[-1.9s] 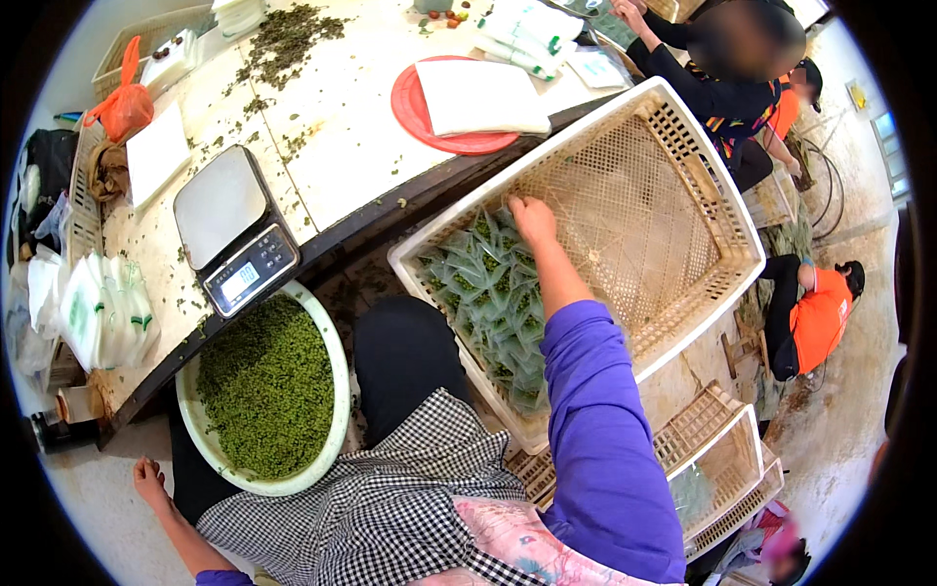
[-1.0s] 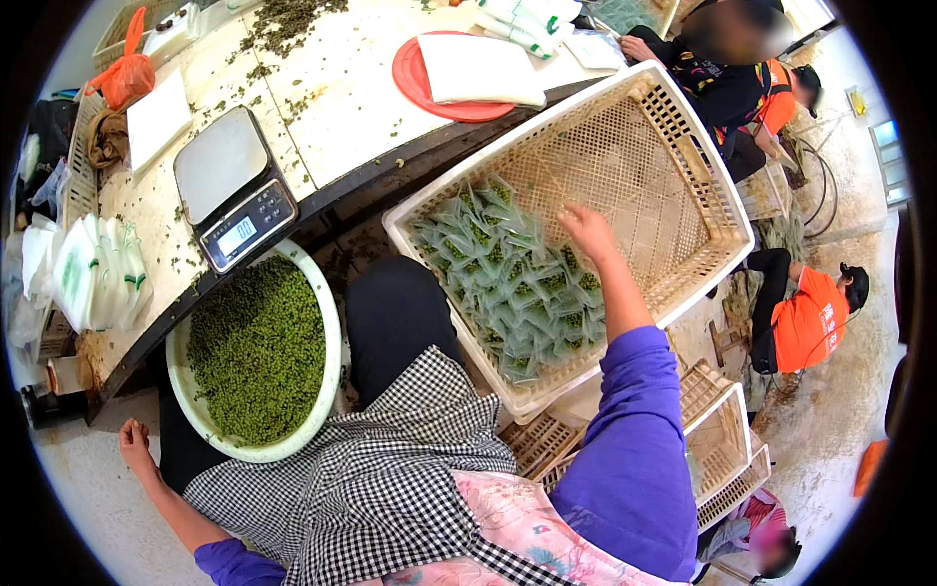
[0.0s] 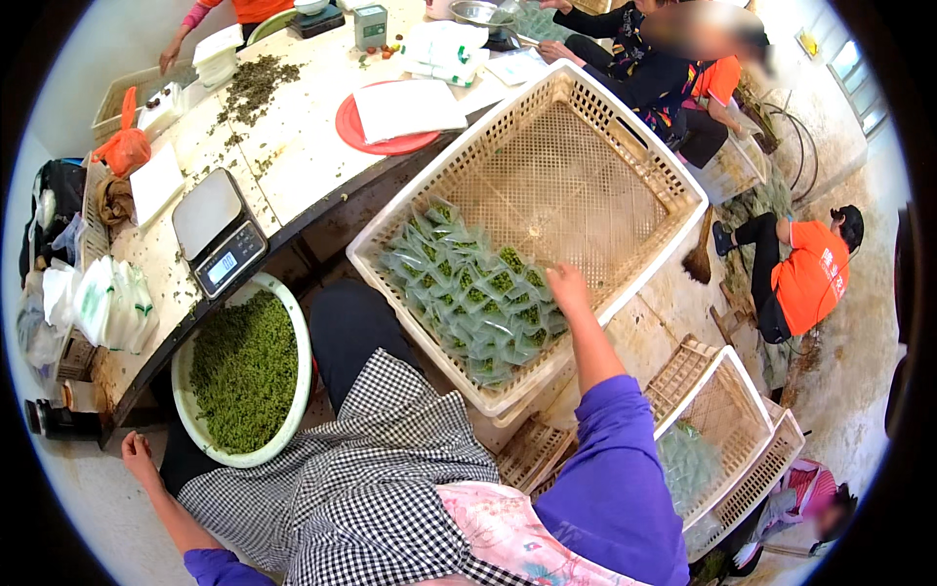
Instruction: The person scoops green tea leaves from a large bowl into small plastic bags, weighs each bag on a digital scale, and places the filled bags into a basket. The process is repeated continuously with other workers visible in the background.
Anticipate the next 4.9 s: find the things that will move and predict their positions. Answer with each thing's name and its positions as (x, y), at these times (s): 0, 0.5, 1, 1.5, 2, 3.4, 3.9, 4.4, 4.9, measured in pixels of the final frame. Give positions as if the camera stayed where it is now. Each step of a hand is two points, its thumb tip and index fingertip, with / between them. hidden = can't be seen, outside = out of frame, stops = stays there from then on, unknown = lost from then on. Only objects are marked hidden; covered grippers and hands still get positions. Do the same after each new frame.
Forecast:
small clear plastic bag: hidden hidden hidden hidden hidden (169, 352) (245, 411) (199, 399) (206, 391)
left hand: (136, 434)/(136, 430) (269, 473)/(260, 462) (344, 474)/(337, 458) (321, 469)/(315, 457) (178, 417)/(166, 413) (175, 367)/(168, 376) (269, 455)/(261, 443) (207, 416)/(201, 418) (211, 409)/(203, 406)
right hand: (551, 271)/(558, 263) (439, 327)/(436, 320) (439, 337)/(434, 334) (449, 327)/(444, 320) (277, 296)/(269, 292) (176, 343)/(176, 334) (279, 412)/(282, 408) (251, 367)/(238, 333) (294, 385)/(264, 372)

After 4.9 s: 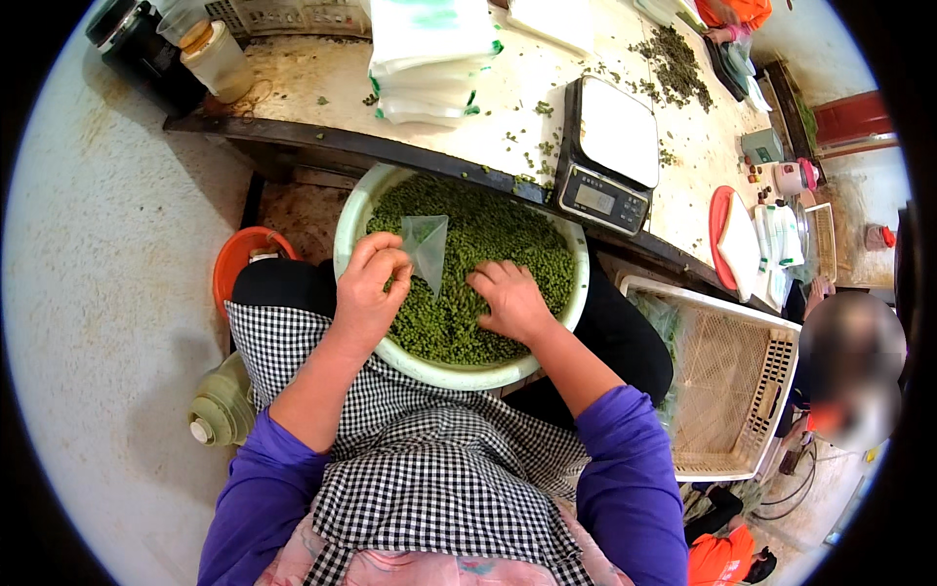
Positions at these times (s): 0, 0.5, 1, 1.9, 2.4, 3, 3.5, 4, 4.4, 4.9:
small clear plastic bag: (425, 249) (448, 256) (464, 260) (438, 265) (444, 276) (447, 278) (443, 277) (465, 279) (474, 285) (608, 123)
handful of green leaves: (488, 289) (516, 246) (527, 253) (446, 256) hidden hidden hidden hidden hidden hidden
left hand: (405, 268)/(404, 260) (433, 274)/(431, 260) (446, 292)/(447, 281) (432, 298)/(427, 295) (434, 299)/(430, 300) (434, 301)/(433, 298) (435, 313)/(435, 306) (434, 267)/(425, 236) (430, 268)/(429, 251) (454, 255)/(452, 248)
right hand: (485, 316)/(473, 278) (516, 243)/(524, 224) (529, 265)/(539, 222) (446, 269)/(448, 229) (453, 291)/(460, 245) (464, 286)/(469, 248) (462, 278)/(466, 251) (492, 285)/(496, 274) (497, 272)/(502, 263) (624, 180)/(628, 171)

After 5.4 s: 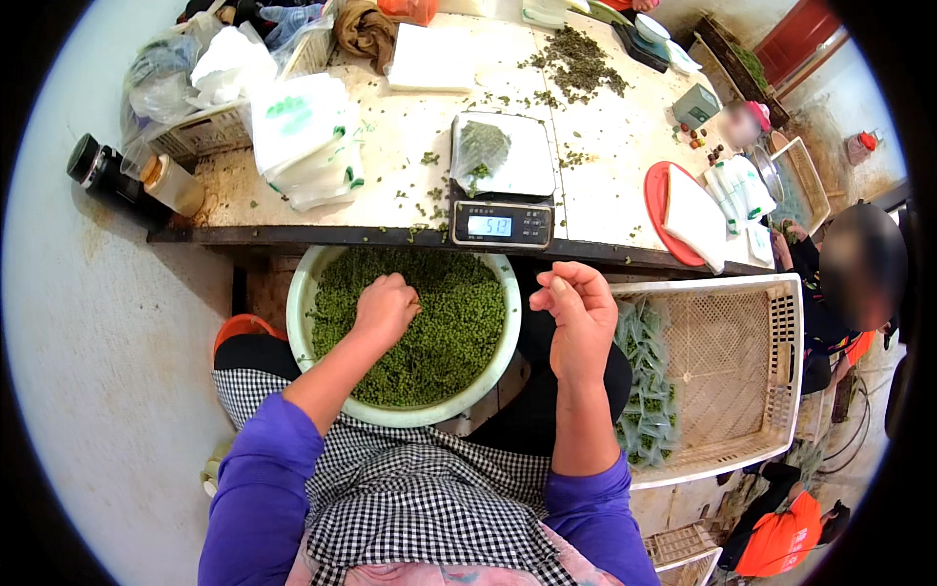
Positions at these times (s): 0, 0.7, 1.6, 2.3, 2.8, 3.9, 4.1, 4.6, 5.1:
small clear plastic bag: (480, 152) (480, 152) (480, 152) (480, 152) (480, 152) (484, 154) (482, 146) (434, 353) (432, 389)
left hand: (417, 311)/(410, 305) (471, 199)/(470, 185) (439, 321)/(435, 319) (465, 254)/(463, 247) (463, 333)/(458, 328) (442, 304)/(443, 294) (437, 298)/(437, 285) (432, 368)/(428, 324) (427, 399)/(424, 366)
right hand: (559, 280)/(557, 266) (512, 293)/(510, 282) (505, 291)/(503, 282) (499, 298)/(497, 287) (501, 293)/(499, 284) (488, 182)/(506, 156) (504, 167)/(508, 152) (450, 333)/(456, 323) (434, 444)/(428, 403)

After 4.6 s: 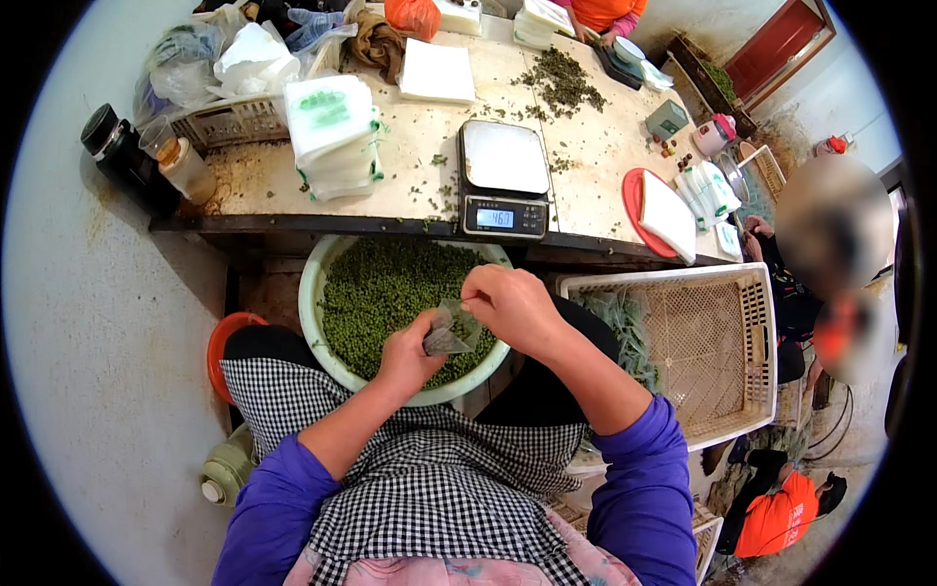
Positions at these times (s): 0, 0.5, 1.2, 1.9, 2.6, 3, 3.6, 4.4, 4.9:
small clear plastic bag: (452, 330) (450, 366) (668, 308) hidden hidden hidden hidden hidden hidden
small clear plastic bag: hidden hidden hidden hidden (333, 113) (329, 111) (395, 294) (349, 296) (354, 295)
left hand: (443, 351)/(440, 308) (439, 381)/(437, 347) (474, 335)/(489, 289) (424, 299)/(426, 287) (324, 151)/(322, 147) (334, 147)/(318, 146) (415, 360)/(421, 340) (341, 320)/(339, 313) (342, 310)/(339, 305)
right hand: (470, 308)/(474, 299) (453, 419)/(444, 381) (662, 327)/(658, 324) (663, 353)/(667, 349) (410, 164)/(421, 144) (357, 130)/(380, 102) (424, 315)/(427, 314) (401, 279)/(412, 254) (425, 354)/(411, 325)

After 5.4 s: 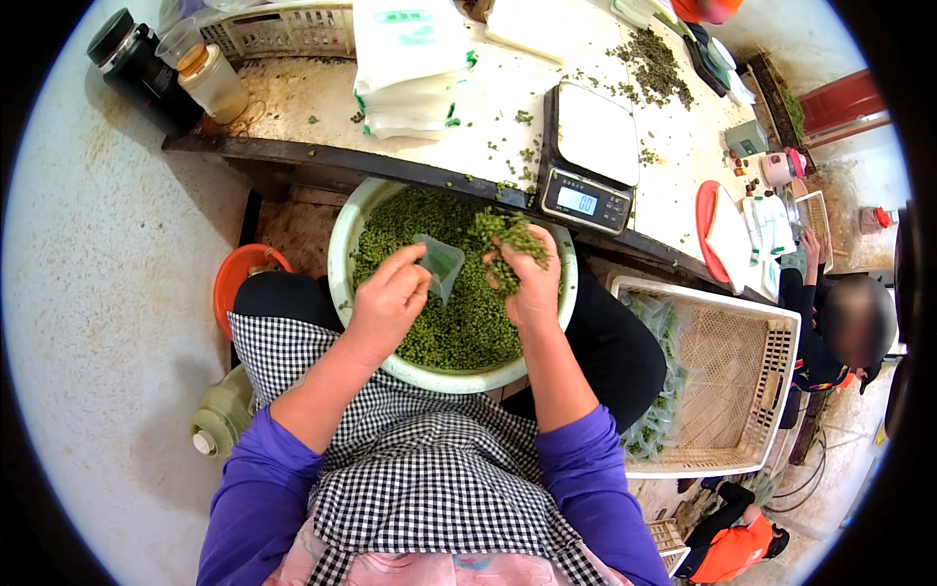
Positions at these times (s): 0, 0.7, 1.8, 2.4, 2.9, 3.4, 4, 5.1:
small clear plastic bag: (439, 265) (470, 281) (459, 283) (522, 224) (582, 133) stops
handful of green leaves: (508, 243) (521, 266) (461, 275) hidden hidden hidden hidden hidden
left hand: (423, 284)/(423, 277) (450, 311)/(455, 303) (447, 306)/(442, 307) (419, 279)/(420, 263) (449, 275)/(449, 264) (466, 272)/(460, 268) (553, 191)/(564, 170) (530, 208)/(543, 186)
right hand: (506, 246)/(518, 228) (514, 288)/(547, 238) (473, 290)/(475, 275) (562, 224)/(566, 223) (599, 234)/(600, 228) (598, 271)/(600, 265) (578, 272)/(581, 267) (553, 274)/(552, 267)

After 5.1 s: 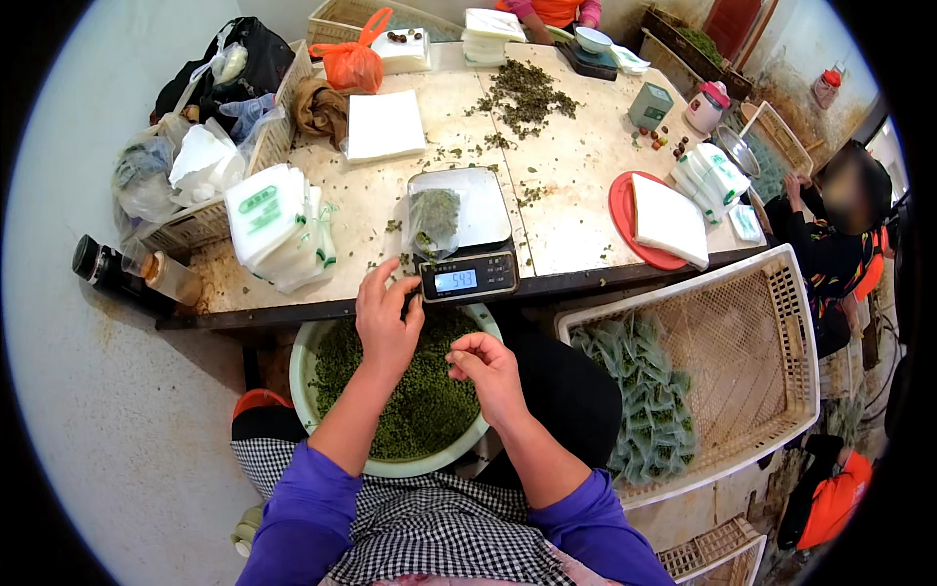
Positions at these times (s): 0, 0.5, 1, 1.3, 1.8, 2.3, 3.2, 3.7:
small green sprig: hidden (422, 247) (424, 274) (431, 319) hidden hidden hidden hidden
left hand: (415, 304)/(413, 283) (420, 270)/(422, 256) (392, 283)/(393, 281) (393, 311)/(395, 309) (406, 364)/(405, 355) (399, 360)/(398, 351) (316, 279)/(317, 263) unknown
right hand: (456, 353)/(454, 347) (446, 358)/(444, 352) (449, 345)/(447, 340) (447, 330)/(446, 319) (449, 319)/(457, 308) (423, 321)/(430, 321) (455, 325)/(455, 314) (446, 332)/(446, 322)

